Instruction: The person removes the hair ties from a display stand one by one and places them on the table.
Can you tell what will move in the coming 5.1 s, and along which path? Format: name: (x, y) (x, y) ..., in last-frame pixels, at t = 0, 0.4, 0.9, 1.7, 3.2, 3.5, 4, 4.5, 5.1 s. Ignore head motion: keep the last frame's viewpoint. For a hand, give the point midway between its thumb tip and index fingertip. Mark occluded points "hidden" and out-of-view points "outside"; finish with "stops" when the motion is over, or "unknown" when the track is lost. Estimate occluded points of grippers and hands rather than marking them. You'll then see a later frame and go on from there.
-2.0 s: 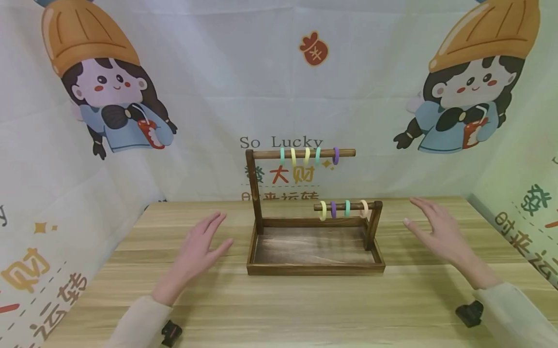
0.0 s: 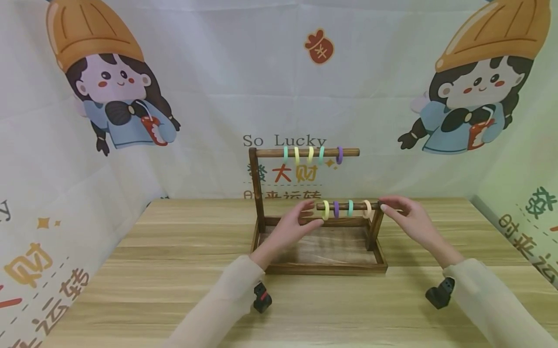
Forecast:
yellow hair tie: (326, 210) (326, 210) (328, 207) (312, 208) (270, 245) (266, 255) (256, 264) (243, 271) (228, 277)
left hand: (310, 207) (319, 205) (322, 204) (308, 205) (271, 240) (267, 249) (258, 259) (248, 265) (234, 270)

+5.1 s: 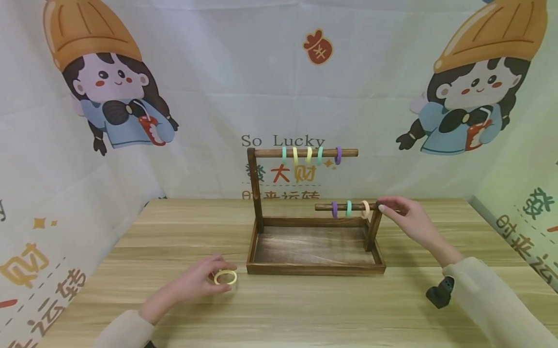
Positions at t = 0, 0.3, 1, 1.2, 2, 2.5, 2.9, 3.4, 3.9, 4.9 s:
yellow hair tie: (226, 277) (218, 280) (208, 283) (207, 285) stops
left hand: (232, 271) (225, 272) (215, 277) (215, 279) (228, 264) (256, 254) (268, 250) (282, 237) (294, 218) (318, 204)

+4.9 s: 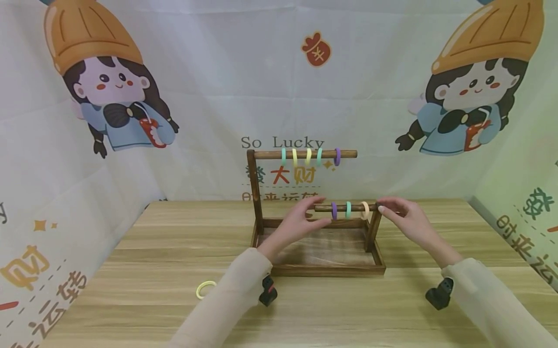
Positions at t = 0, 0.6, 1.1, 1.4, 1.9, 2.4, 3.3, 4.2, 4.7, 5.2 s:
purple hair tie: (335, 211) (335, 211) (334, 208) (332, 208) (325, 208) (314, 209) (299, 210) (292, 228) (284, 247) (274, 269)
left hand: (318, 205) (327, 205) (326, 206) (324, 206) (317, 206) (308, 207) (295, 208) (286, 222) (280, 241) (272, 261)

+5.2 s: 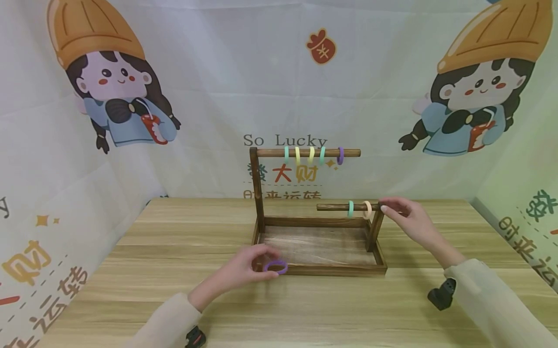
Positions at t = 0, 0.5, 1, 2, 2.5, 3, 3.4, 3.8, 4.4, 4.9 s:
purple hair tie: (276, 268) (263, 282) (250, 286) stops
left hand: (274, 260) (263, 274) (252, 278) (258, 265) (282, 250) (295, 229) (306, 213) (320, 206) (336, 200) (340, 200)

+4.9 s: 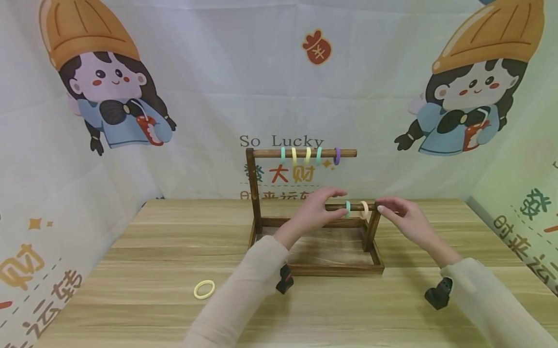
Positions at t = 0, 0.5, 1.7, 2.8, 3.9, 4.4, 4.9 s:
mint green hair tie: (348, 209) (348, 208) (343, 207) (319, 207) (298, 216) (295, 225) (292, 234)
left hand: (337, 200) (338, 204) (337, 206) (314, 205) (295, 215) (294, 220) (293, 228)

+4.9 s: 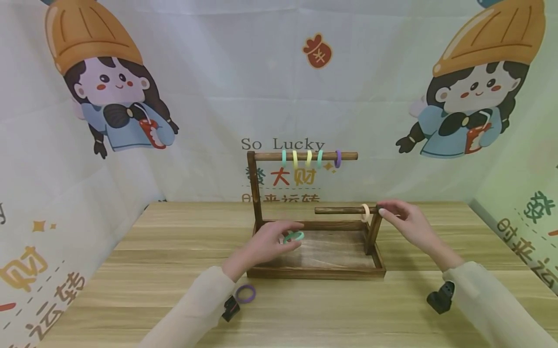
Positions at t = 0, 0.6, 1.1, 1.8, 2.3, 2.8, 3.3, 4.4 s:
mint green hair tie: (293, 237) (290, 251) (285, 271) (282, 291) (286, 297) stops
left hand: (294, 230) (291, 245) (287, 264) (284, 285) (285, 288) (283, 284) (296, 262) (318, 209)

